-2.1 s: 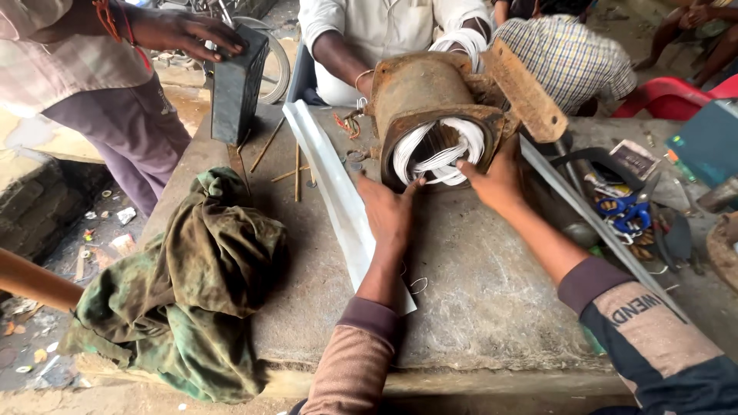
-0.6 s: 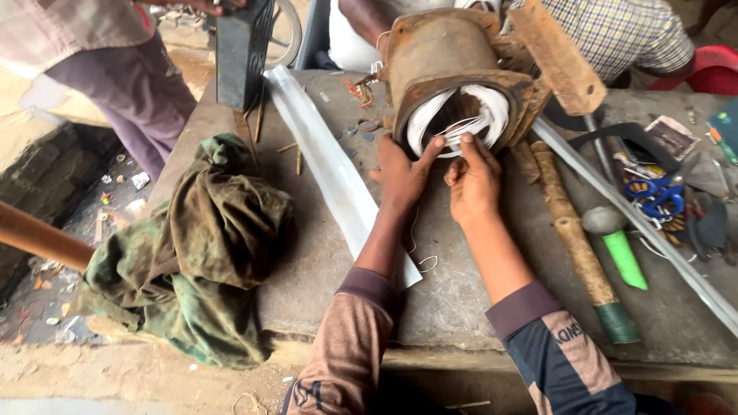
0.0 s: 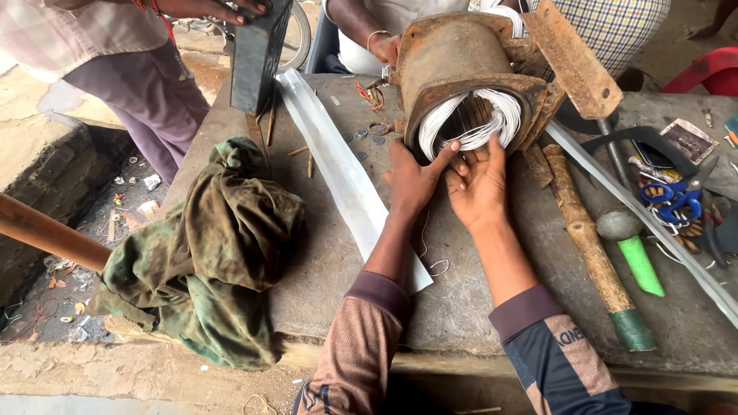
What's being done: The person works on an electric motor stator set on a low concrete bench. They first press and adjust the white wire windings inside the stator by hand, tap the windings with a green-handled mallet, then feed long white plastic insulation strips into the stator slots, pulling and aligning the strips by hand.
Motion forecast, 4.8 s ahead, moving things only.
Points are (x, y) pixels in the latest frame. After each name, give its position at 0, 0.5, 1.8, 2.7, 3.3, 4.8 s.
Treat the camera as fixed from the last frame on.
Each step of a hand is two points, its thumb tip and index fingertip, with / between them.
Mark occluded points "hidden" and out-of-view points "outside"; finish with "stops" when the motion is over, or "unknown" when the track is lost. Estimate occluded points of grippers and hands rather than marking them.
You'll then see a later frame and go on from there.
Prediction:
left hand: (456, 146)/(412, 141) (451, 144)/(411, 140) (466, 146)/(380, 136) (488, 173)/(467, 143) (480, 157)/(468, 156) (468, 156)/(424, 171)
right hand: (498, 137)/(472, 143) (488, 139)/(476, 142) (493, 143)/(491, 154) (485, 163)/(485, 149) (495, 150)/(502, 151) (473, 139)/(534, 117)

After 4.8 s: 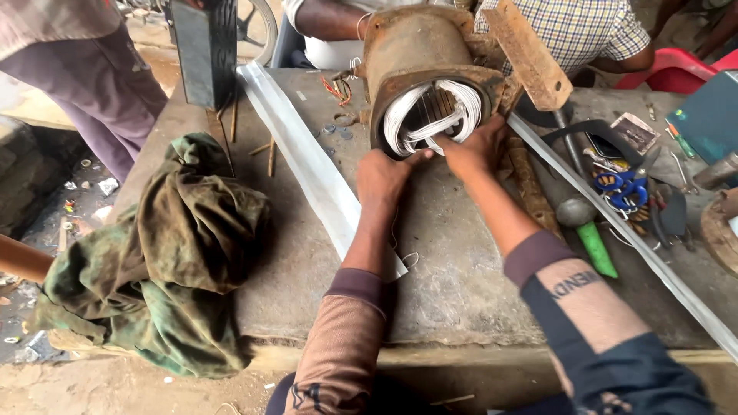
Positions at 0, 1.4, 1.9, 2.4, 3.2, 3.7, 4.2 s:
left hand: (431, 154)/(389, 170) (415, 149)/(386, 171) (426, 155)/(398, 179) (427, 154)/(396, 169) (445, 157)/(434, 137) (436, 147)/(435, 152) (439, 151)/(430, 146)
right hand: (436, 137)/(493, 115) (451, 127)/(490, 117) (450, 130)/(492, 115) (467, 142)/(494, 124) (451, 168)/(454, 141) (446, 149)/(463, 151) (460, 144)/(456, 140)

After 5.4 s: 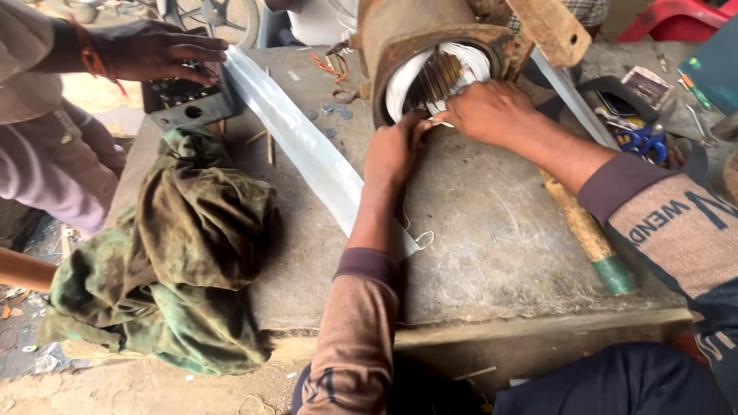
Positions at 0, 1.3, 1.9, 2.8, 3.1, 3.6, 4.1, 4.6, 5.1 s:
green-handled mallet: (602, 191) (602, 191) (602, 191) (598, 181) (470, 156) (431, 133) (462, 109) (475, 112) (441, 106)
left hand: (427, 122)/(423, 117) (410, 106)/(348, 114) (436, 123)/(368, 115) (426, 120)/(372, 102) (425, 124)/(376, 109) (413, 118)/(365, 99) (422, 126)/(376, 107) (425, 124)/(376, 105) (404, 128)/(371, 101)
right hand: (440, 116)/(456, 117) (487, 99)/(525, 90) (459, 101)/(507, 80) (582, 187)/(609, 190) (482, 176)/(491, 162) (442, 151)/(459, 135) (462, 132)/(490, 128) (476, 132)/(480, 125) (458, 114)/(443, 149)

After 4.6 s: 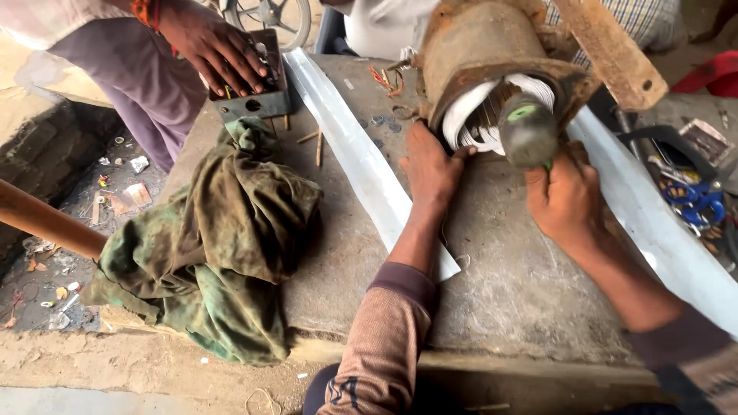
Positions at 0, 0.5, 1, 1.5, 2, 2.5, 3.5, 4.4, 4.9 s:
green-handled mallet: (535, 148) (493, 135) (531, 128) (493, 133) (499, 144) (517, 147) (540, 156) (500, 128) (497, 136)
left hand: (472, 150)/(427, 125) (450, 150)/(421, 120) (435, 143)/(421, 122) (431, 138)/(426, 123) (451, 117)/(431, 114) (471, 134)/(440, 123) (472, 137)/(423, 112) (461, 123)/(425, 115) (450, 112)/(420, 102)
right hand: (530, 167)/(534, 159) (508, 144)/(486, 177) (543, 132)/(504, 154) (505, 139)/(484, 172) (507, 151)/(501, 179) (523, 162)/(527, 150) (537, 163)/(556, 159) (516, 128)/(487, 167) (491, 173)/(496, 148)

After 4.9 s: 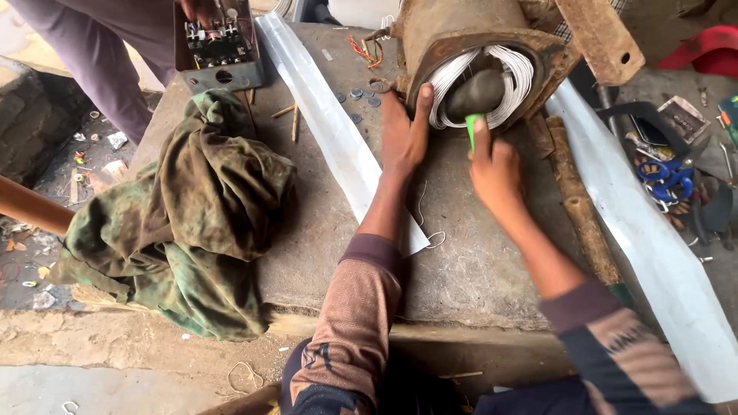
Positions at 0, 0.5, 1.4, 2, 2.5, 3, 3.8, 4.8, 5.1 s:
green-handled mallet: (475, 112) (531, 134) (516, 120) (534, 124) (530, 150) (449, 136) (479, 137) (459, 121) (485, 118)
left hand: (428, 85)/(399, 75) (445, 114)/(405, 94) (445, 117)/(401, 95) (446, 116)/(407, 97) (450, 114)/(406, 97) (384, 85)/(396, 104) (371, 84)/(384, 115) (377, 82)/(389, 114) (383, 82)/(391, 107)
right hand: (469, 149)/(475, 124) (530, 156)/(561, 149) (507, 162)/(549, 151) (527, 175)/(564, 158) (539, 159)/(532, 191) (469, 137)/(428, 164) (484, 143)/(433, 148) (445, 120)/(415, 157) (460, 122)/(431, 159)

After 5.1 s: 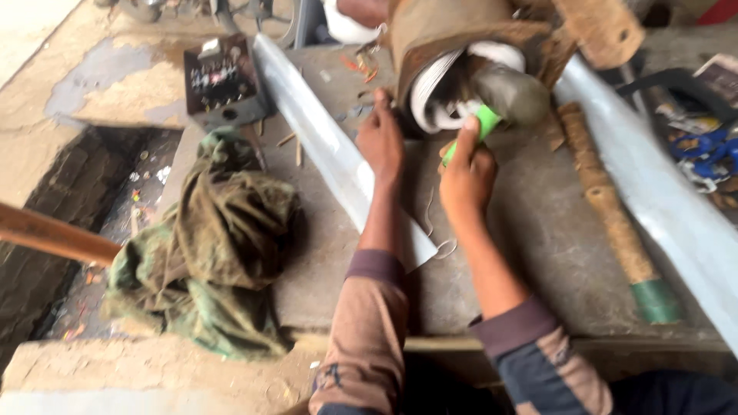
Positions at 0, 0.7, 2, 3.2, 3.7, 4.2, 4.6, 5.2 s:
green-handled mallet: (491, 113) (490, 120) (717, 206) outside stops
long white plastic insulation strip: (337, 154) (337, 154) (337, 154) (440, 258) (433, 280) (515, 286) (473, 274) (496, 233)
left hand: (381, 94)/(395, 115) (389, 94)/(394, 97) (377, 96)/(364, 105) (420, 274)/(414, 257) (427, 264)/(446, 267) (516, 274)/(526, 284) (458, 249)/(479, 262) (493, 252)/(508, 251)
right hand: (463, 121)/(440, 162) (481, 141)/(517, 153) (716, 230)/outside (490, 308)/(476, 318) (484, 310)/(485, 284) (525, 222)/(507, 207) (450, 206)/(454, 177) (465, 128)/(465, 99)

